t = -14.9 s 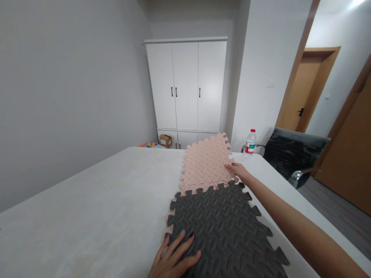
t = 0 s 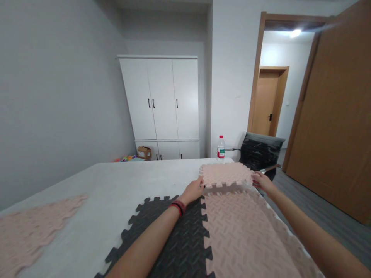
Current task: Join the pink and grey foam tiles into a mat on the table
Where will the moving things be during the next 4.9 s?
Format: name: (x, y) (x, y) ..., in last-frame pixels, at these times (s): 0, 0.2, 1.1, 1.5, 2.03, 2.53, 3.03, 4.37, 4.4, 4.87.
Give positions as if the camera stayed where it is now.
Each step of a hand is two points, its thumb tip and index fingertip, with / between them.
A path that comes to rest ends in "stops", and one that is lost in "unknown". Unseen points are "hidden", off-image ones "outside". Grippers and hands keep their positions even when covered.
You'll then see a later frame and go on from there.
left hand: (206, 186)/(204, 184) (208, 192)/(206, 188) (215, 195)/(218, 187) (217, 194)/(218, 188) (226, 189)/(223, 181) (221, 191)/(221, 183) (222, 194)/(220, 182) unknown
right hand: (252, 174)/(253, 171) (250, 184)/(252, 179) (246, 185)/(244, 182) (229, 179)/(240, 178) (229, 179)/(238, 177) (229, 180)/(238, 177) (227, 192)/(235, 177) (230, 185)/(234, 181) (231, 183)/(234, 181) (234, 182)/(236, 183)

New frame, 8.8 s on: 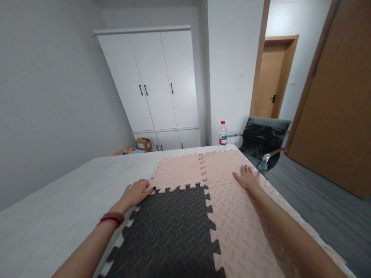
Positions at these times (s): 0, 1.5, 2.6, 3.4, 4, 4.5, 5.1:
right hand: (235, 172)/(242, 167) (180, 186)/(188, 172) (237, 165)/(242, 161) stops

